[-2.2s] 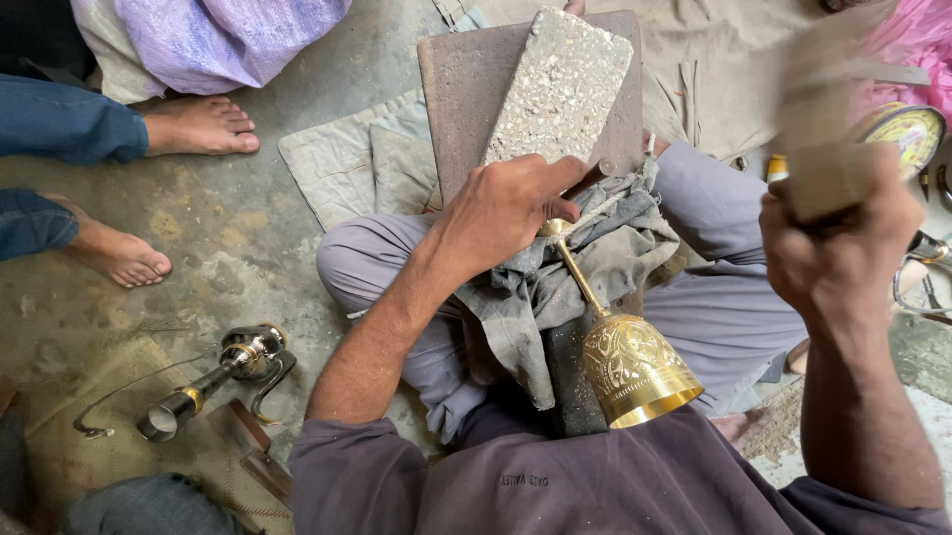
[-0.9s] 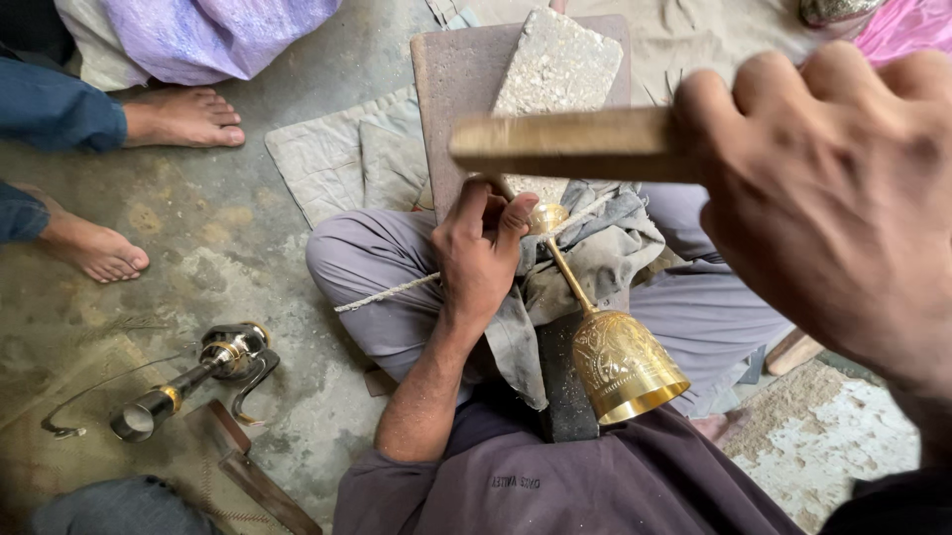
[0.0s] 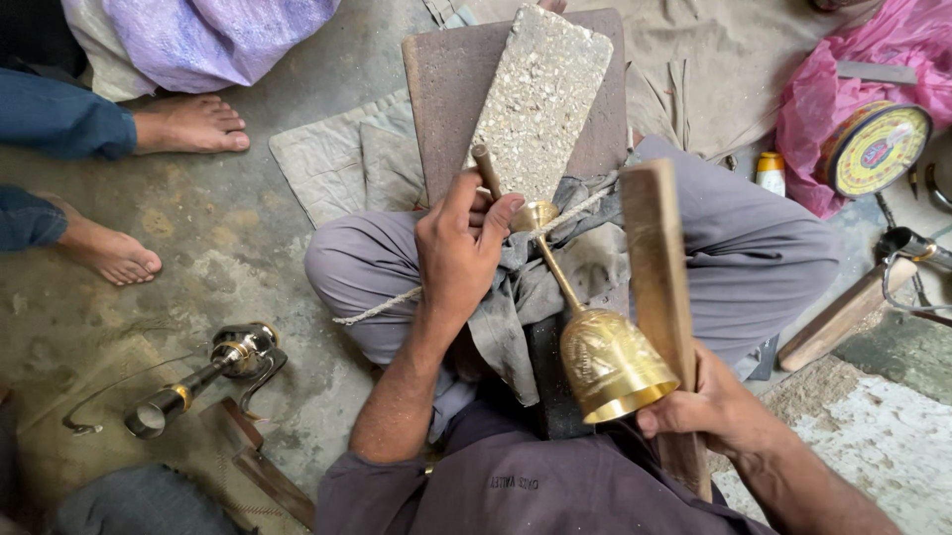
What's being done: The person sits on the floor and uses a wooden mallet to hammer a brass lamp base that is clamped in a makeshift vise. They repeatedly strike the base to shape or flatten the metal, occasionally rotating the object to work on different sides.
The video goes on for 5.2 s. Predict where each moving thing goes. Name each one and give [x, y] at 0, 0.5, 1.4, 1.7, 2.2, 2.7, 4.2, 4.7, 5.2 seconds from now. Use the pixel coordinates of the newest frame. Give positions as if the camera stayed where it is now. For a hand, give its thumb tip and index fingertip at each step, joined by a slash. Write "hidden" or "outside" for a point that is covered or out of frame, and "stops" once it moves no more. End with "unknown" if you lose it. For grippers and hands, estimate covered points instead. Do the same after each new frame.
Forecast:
wooden mallet stick: [665, 320] [704, 262] [747, 256] [735, 261] [801, 143] [705, 72] [815, 192] [678, 102] [634, 100]
metal chisel: [489, 175] [585, 157] [627, 205] [624, 206] [515, 166] [522, 167] [588, 172] [526, 163] [505, 167]
left hand: [519, 195]/[494, 191] [591, 186]/[591, 139] [616, 201]/[623, 198] [610, 202]/[619, 201] [543, 183]/[516, 177] [550, 188]/[523, 176] [573, 193]/[584, 161] [549, 189]/[527, 169] [536, 189]/[508, 193]
right hand: [648, 412]/[629, 347] [675, 319]/[700, 267] [669, 291]/[717, 239] [677, 287]/[720, 252] [755, 231]/[785, 187] [772, 120]/[747, 61] [735, 241]/[785, 200] [739, 127]/[743, 92] [737, 105]/[722, 78]

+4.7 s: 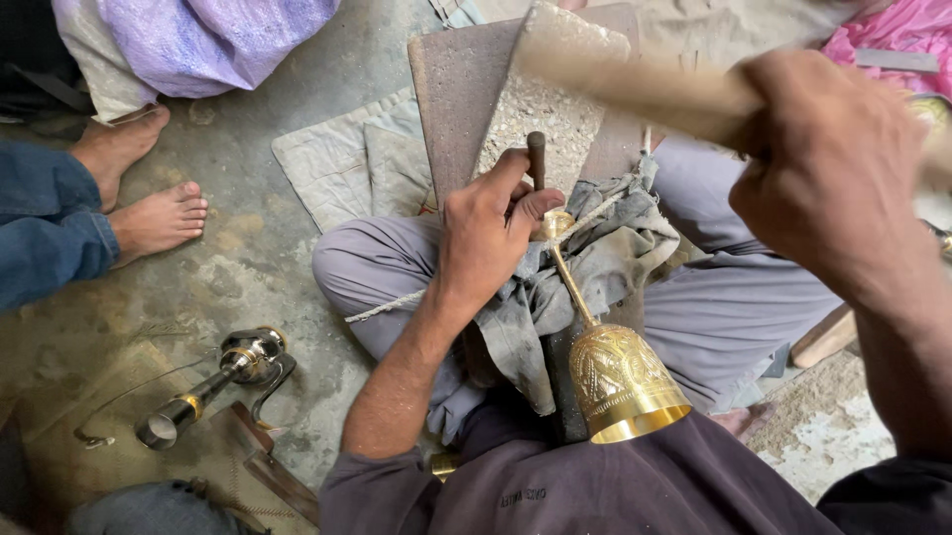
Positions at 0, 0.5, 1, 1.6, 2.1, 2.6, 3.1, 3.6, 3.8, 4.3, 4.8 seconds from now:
wooden mallet stick: [699, 101] [654, 100] [769, 134] [729, 180] [742, 211] [842, 126] [787, 103] [717, 47] [644, 83] [733, 216] hidden
metal chisel: [537, 166] [515, 171] [593, 180] [603, 191] [563, 182] [578, 181] [565, 180] [524, 180] [511, 182] [480, 203] [465, 209]
left hand: [562, 194]/[538, 172] [548, 193]/[518, 197] [577, 198]/[586, 182] [568, 198]/[594, 189] [568, 195]/[562, 179] [555, 194]/[575, 173] [559, 202]/[564, 170] [547, 205]/[522, 186] [543, 204]/[515, 198] [512, 217]/[496, 214] [496, 215]/[482, 211]
right hand: [764, 126]/[770, 90] [765, 105]/[750, 77] [786, 200]/[795, 163] [752, 222]/[769, 183] [791, 244]/[788, 203] [796, 214]/[831, 164] [792, 177]/[798, 152] [774, 115]/[763, 95] [767, 114]/[759, 84] [698, 277]/[745, 238] [642, 469]/[635, 436]

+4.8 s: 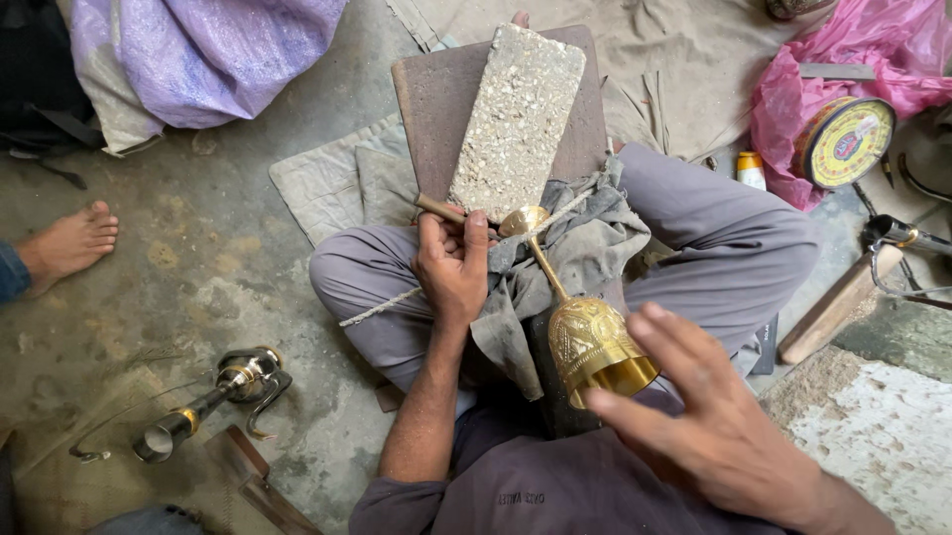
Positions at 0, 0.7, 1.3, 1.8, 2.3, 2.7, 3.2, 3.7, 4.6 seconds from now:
wooden mallet stick: hidden hidden [660, 289] [671, 254] [666, 257] [730, 169] [678, 104] [700, 186] [732, 197]
metal chisel: [449, 213] [448, 191] [609, 182] [614, 206] [611, 209] [517, 161] [535, 160] [601, 182] [588, 171]
left hand: [477, 215]/[465, 214] [476, 194]/[462, 187] [588, 211]/[604, 180] [600, 210]/[604, 202] [594, 205]/[609, 203] [545, 180]/[512, 173] [556, 183]/[532, 156] [582, 187]/[593, 185] [581, 203]/[576, 173]
right hand: [621, 435]/[606, 390] [684, 366]/[691, 281] [628, 306]/[643, 286] [638, 294]/[678, 254] [645, 301]/[677, 264] [696, 242]/[725, 212] [737, 128]/[739, 88] [699, 234]/[711, 200] [698, 260]/[731, 227]

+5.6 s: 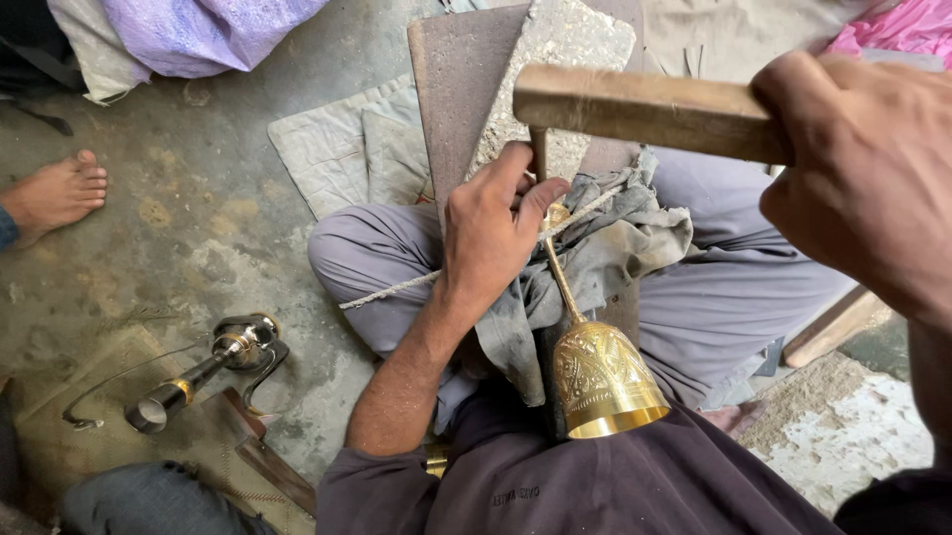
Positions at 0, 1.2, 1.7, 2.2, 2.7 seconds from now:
wooden mallet stick: [684, 114] [717, 203] [841, 204] [830, 95] [637, 122]
metal chisel: [540, 159] [613, 188] [596, 169] [573, 168] [521, 174]
left hand: [566, 178]/[540, 160] [584, 189]/[597, 184] [589, 202]/[584, 161] [558, 184]/[571, 163] [545, 193]/[521, 176]
right hand: [800, 129]/[801, 104] [746, 254]/[759, 229] [754, 241]/[805, 206] [763, 178]/[789, 133] [757, 130]/[757, 89]

